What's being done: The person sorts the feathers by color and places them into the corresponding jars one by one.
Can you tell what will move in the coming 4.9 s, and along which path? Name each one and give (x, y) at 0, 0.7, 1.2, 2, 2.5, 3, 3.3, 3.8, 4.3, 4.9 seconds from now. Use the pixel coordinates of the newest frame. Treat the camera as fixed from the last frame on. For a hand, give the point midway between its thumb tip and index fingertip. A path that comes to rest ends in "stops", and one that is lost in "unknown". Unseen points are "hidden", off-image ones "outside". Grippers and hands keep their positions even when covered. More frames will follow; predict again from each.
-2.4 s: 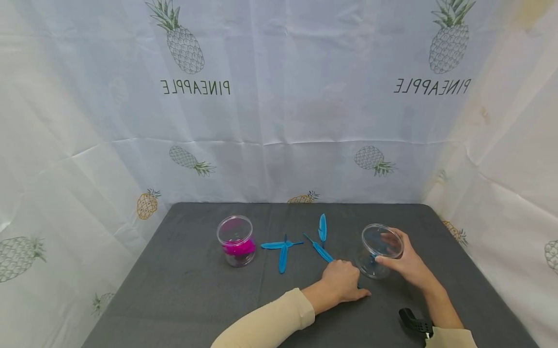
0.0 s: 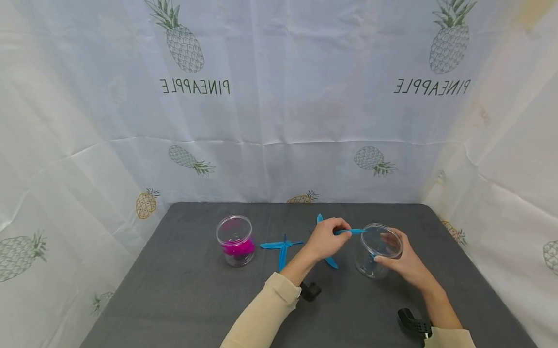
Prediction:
blue feather: (351, 231) (377, 227) (392, 230) (376, 254) stops
blue feather: (328, 258) (328, 258) (328, 258) (328, 258) (328, 258) (328, 258) (328, 258) (328, 258) (325, 253) (329, 245)
left hand: (354, 235) (379, 234) (389, 236) (360, 237) (338, 235) (323, 232) (317, 234) (318, 239) (319, 233) (329, 219)

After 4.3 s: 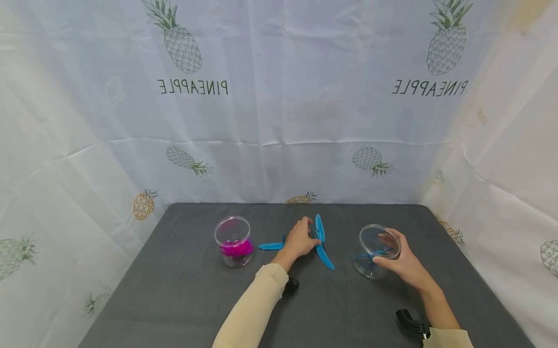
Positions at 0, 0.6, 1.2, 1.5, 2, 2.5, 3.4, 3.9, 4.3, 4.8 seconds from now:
blue feather: (323, 253) (327, 246) (351, 229) (360, 225) (370, 241) (376, 265) stops
left hand: (318, 234) (328, 220) (350, 203) (354, 200) (369, 222) (374, 237) (336, 238) (329, 245) stops

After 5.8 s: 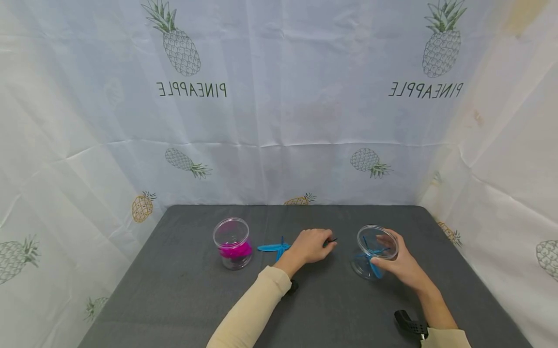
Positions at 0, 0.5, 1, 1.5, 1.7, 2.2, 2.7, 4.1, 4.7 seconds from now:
blue feather: (329, 241) (329, 244) (332, 250) (350, 238) (358, 231) (366, 234) (369, 251) hidden hidden
left hand: (334, 248) (338, 249) (344, 237) (360, 222) (363, 216) (368, 220) (370, 231) (305, 232) (284, 238)

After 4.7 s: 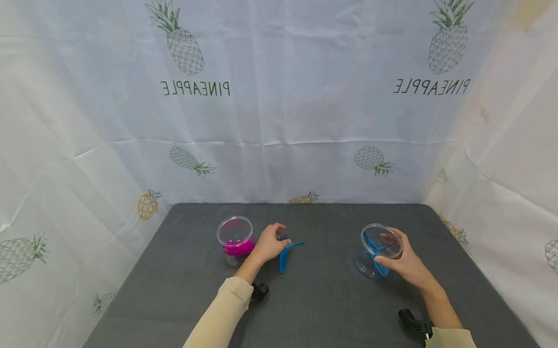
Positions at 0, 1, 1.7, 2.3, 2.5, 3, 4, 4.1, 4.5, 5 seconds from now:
blue feather: (283, 258) (282, 258) (286, 252) (302, 244) (309, 241) (336, 232) (368, 236) (369, 240) (374, 254) hidden
left hand: (288, 237) (287, 243) (293, 230) (309, 222) (316, 218) (343, 209) (367, 215) (369, 220) (375, 236) (359, 231)

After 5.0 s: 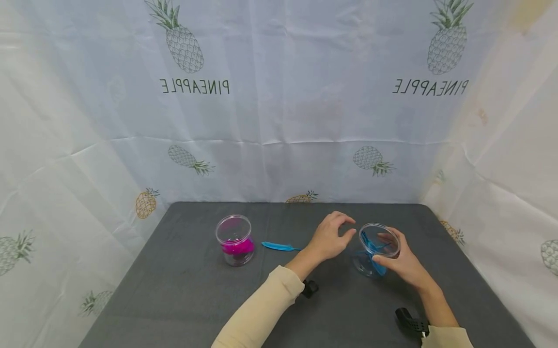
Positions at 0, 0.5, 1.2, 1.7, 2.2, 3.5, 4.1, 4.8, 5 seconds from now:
blue feather: (279, 246) (279, 246) (279, 246) (269, 247) hidden hidden hidden (356, 225) (366, 225)
left hand: (358, 230) (327, 240) (305, 252) (302, 253) (300, 245) (332, 226) (347, 219) (353, 206) (355, 206)

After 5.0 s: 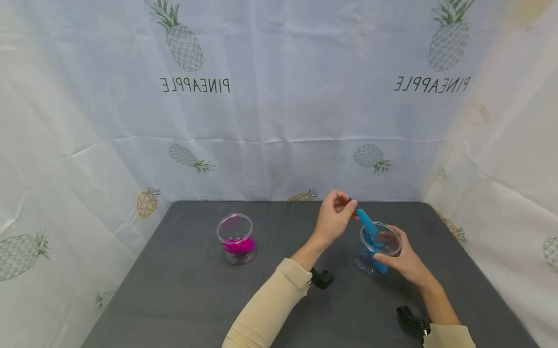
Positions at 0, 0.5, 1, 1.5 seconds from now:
blue feather: (367, 223) (377, 238) (374, 244) (371, 238)
left hand: (356, 204) (370, 221) (368, 230) (338, 235)

